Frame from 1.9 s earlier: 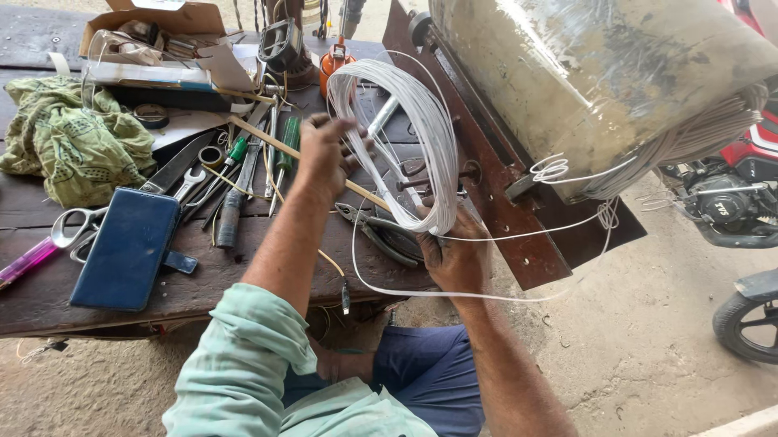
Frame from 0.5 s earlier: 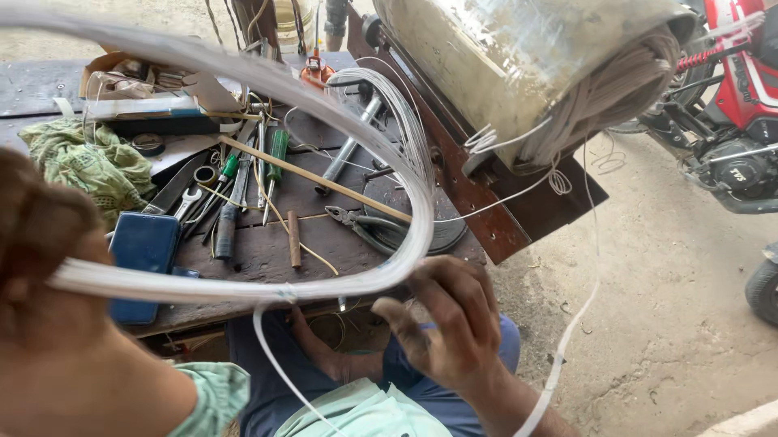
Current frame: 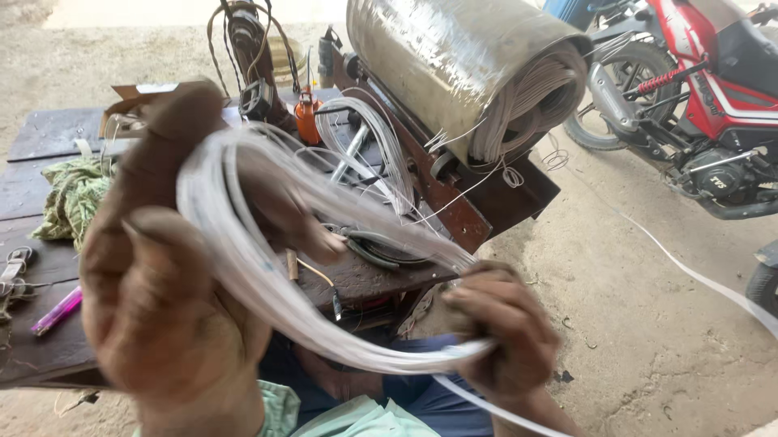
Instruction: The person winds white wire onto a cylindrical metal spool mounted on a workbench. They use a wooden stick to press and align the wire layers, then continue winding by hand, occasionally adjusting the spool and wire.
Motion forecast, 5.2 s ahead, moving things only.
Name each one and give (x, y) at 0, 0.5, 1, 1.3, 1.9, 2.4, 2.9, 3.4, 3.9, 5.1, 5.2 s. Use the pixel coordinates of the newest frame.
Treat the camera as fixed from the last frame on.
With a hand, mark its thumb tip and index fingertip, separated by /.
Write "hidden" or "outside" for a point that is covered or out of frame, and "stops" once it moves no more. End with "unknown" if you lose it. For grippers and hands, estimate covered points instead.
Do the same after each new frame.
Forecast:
coil of white wire: (328, 249) (465, 355) (607, 416) (518, 351) (479, 274) (496, 276) (510, 244) (510, 252) (470, 265) (537, 275) (577, 293)
left hand: (155, 210)/(209, 107) (567, 412)/(639, 402) (514, 411)/(505, 380) (442, 310)/(441, 297) (482, 235)/(497, 188) (490, 254)/(506, 178) (424, 183)/(424, 108) (567, 300)/(602, 201) (587, 283)/(639, 203) (456, 155)/(565, 156) (476, 235)/(540, 215)
right hand: (458, 324)/(463, 295) (561, 347)/(560, 332) (712, 379)/(713, 357) (699, 436)/(658, 328) (551, 285)/(555, 263) (531, 276)/(541, 248) (597, 259)/(590, 225) (595, 269)/(563, 228) (500, 333)/(585, 261) (582, 285)/(602, 283) (659, 331)/(671, 299)

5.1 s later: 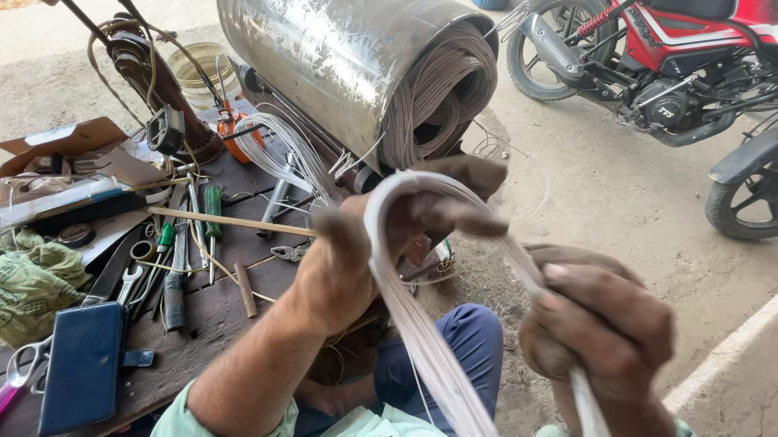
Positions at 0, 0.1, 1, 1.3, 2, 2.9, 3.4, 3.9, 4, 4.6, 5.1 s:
coil of white wire: (468, 310) (520, 310) (436, 320) (405, 338) (456, 302) (440, 290) (447, 292) (453, 299) (460, 300) (464, 312) (409, 298)
left hand: (323, 215)/(477, 163) (366, 310)/(462, 236) (332, 348)/(358, 285) (299, 351)/(347, 343) (339, 281)/(352, 251) (320, 193)/(291, 183) (354, 173)/(373, 136) (346, 203)/(328, 199) (349, 206)/(335, 206) (341, 223)/(370, 197) (363, 252)/(353, 205)
right hand: (523, 302)/(545, 292) (606, 349)/(617, 301) (538, 373)/(507, 325) (508, 390)/(484, 329) (522, 271)/(496, 226) (484, 259)/(477, 231) (501, 276)/(497, 262) (494, 294)/(486, 269) (499, 289)/(491, 267) (512, 272)/(491, 239) (440, 217)/(433, 200)

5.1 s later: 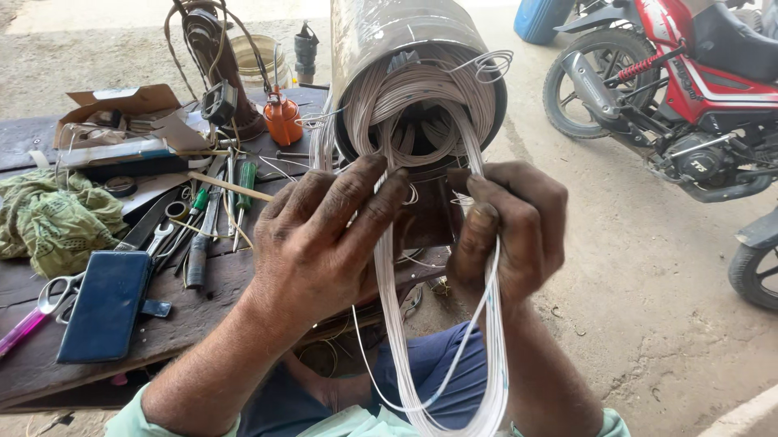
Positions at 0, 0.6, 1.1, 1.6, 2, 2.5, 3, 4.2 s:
coil of white wire: (438, 273) (418, 255) (439, 255) (427, 251) (431, 260) (432, 258) (445, 262) (438, 255)
cylindrical metal motor stator: (413, 73) (413, 73) (413, 73) (413, 73) (413, 73) (411, 61) (415, 55) (411, 53)
brown metal swivel stand: (419, 212) (419, 212) (419, 212) (419, 212) (419, 212) (429, 210) (435, 208) (438, 206)
left hand: (397, 228)/(399, 180) (370, 233)/(394, 184) (384, 220)/(393, 161) (378, 215)/(387, 151) (380, 214)/(372, 176) (369, 225)/(391, 161) (379, 221)/(378, 176) (377, 217)/(378, 154)
right hand: (483, 196)/(475, 185) (439, 209)/(460, 206) (459, 195)/(468, 192) (440, 163)/(447, 154) (472, 173)/(449, 133) (485, 165)/(462, 120) (493, 180)/(474, 130) (489, 171)/(469, 120)

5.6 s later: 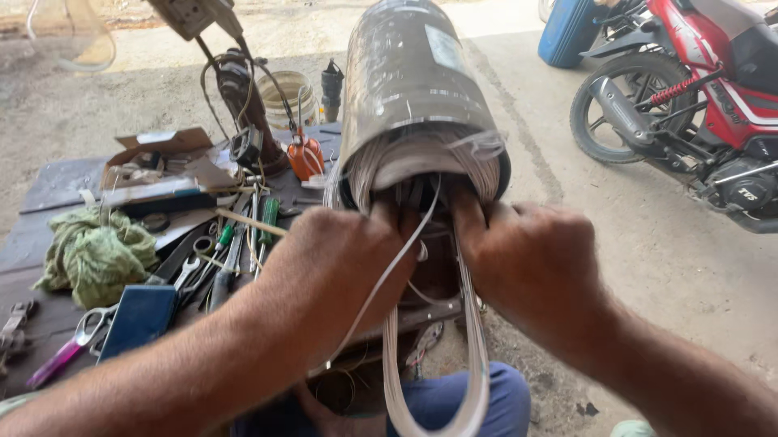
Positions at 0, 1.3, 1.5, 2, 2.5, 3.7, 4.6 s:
coil of white wire: (432, 316) (430, 308) (428, 310) (421, 286) (429, 287) (433, 261) (451, 278)
cylindrical metal motor stator: (419, 109) (418, 114) (416, 111) (415, 110) (417, 112) (405, 128) (395, 117)
brown metal swivel stand: (432, 267) (428, 276) (428, 273) (423, 267) (426, 265) (425, 269) (353, 207)
left hand: (376, 275)/(364, 269) (377, 283)/(405, 215) (377, 287)/(398, 211) (367, 270)/(386, 219) (376, 256)/(394, 190) (384, 254)/(389, 230) (379, 257)/(383, 233)
right hand: (468, 219)/(464, 188) (481, 243)/(464, 193) (482, 244)/(465, 196) (476, 241)/(459, 186) (486, 237)/(470, 193) (463, 237)/(446, 193) (478, 242)/(465, 216)

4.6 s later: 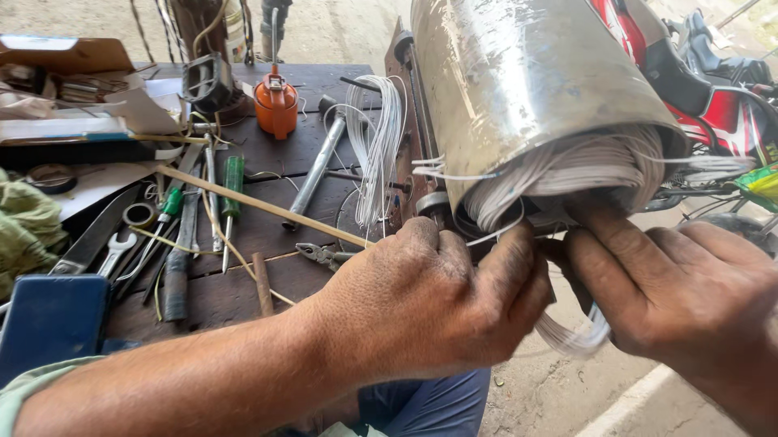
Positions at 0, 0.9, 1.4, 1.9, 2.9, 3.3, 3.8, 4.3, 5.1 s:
coil of white wire: (569, 291) (573, 276) (566, 252) (542, 218) (532, 216) (523, 220) (534, 222) stops
brown metal swivel stand: (425, 194) (429, 187) (430, 179) (508, 282) (503, 286) (481, 276) (481, 276) (474, 269) (494, 283)
left hand: (519, 273)/(522, 243) (548, 308)/(516, 240) (523, 268)/(540, 228) (497, 249)/(499, 234) (471, 256)/(514, 210) (403, 326)/(423, 302) (450, 296)/(452, 270) (433, 265)/(402, 228) (487, 251)/(487, 246)
right hand: (588, 249)/(580, 220) (593, 247)/(598, 233) (612, 239)/(582, 200) (591, 223)/(598, 206) (556, 239)/(551, 199) (555, 284)/(564, 258) (525, 343)/(540, 323) (500, 283)/(533, 287) (514, 260)/(542, 238)

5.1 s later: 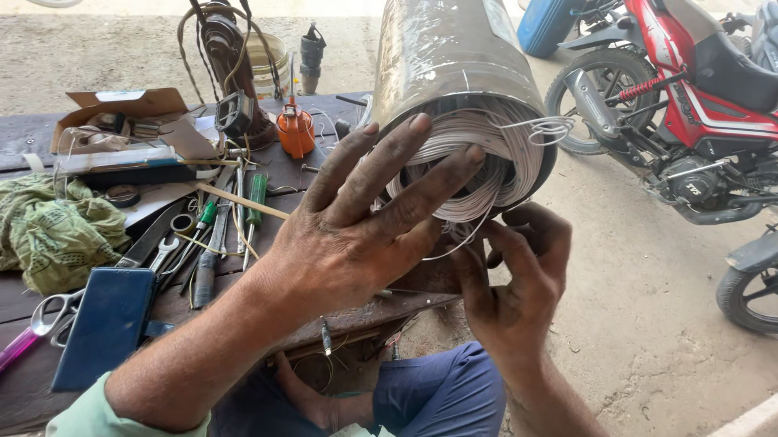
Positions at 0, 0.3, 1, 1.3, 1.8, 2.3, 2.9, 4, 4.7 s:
coil of white wire: (462, 204) (464, 205) (457, 201) (457, 201) (457, 201) (457, 201) (432, 161) (441, 172) (444, 180)
cylindrical metal motor stator: (459, 97) (458, 98) (451, 99) (449, 105) (462, 103) (423, 100) (442, 114) (457, 119) (456, 142)
brown metal swivel stand: (432, 261) (432, 261) (432, 261) (423, 254) (458, 239) (359, 195) (433, 255) stops
left hand: (424, 233)/(425, 229) (431, 246)/(427, 242) (398, 282)/(370, 244) (397, 192)/(369, 188) (266, 194)/(254, 168) (372, 275)/(353, 235) (428, 269)/(442, 219) (417, 205)/(431, 180) (439, 212)/(438, 174)
right hand: (460, 245)/(481, 223) (468, 237)/(474, 225) (456, 289)/(515, 239) (457, 259)/(506, 218) (531, 223)/(539, 208) (700, 243)/(704, 235) (443, 217)/(456, 164) (439, 213)/(454, 188) (448, 214)/(467, 194)

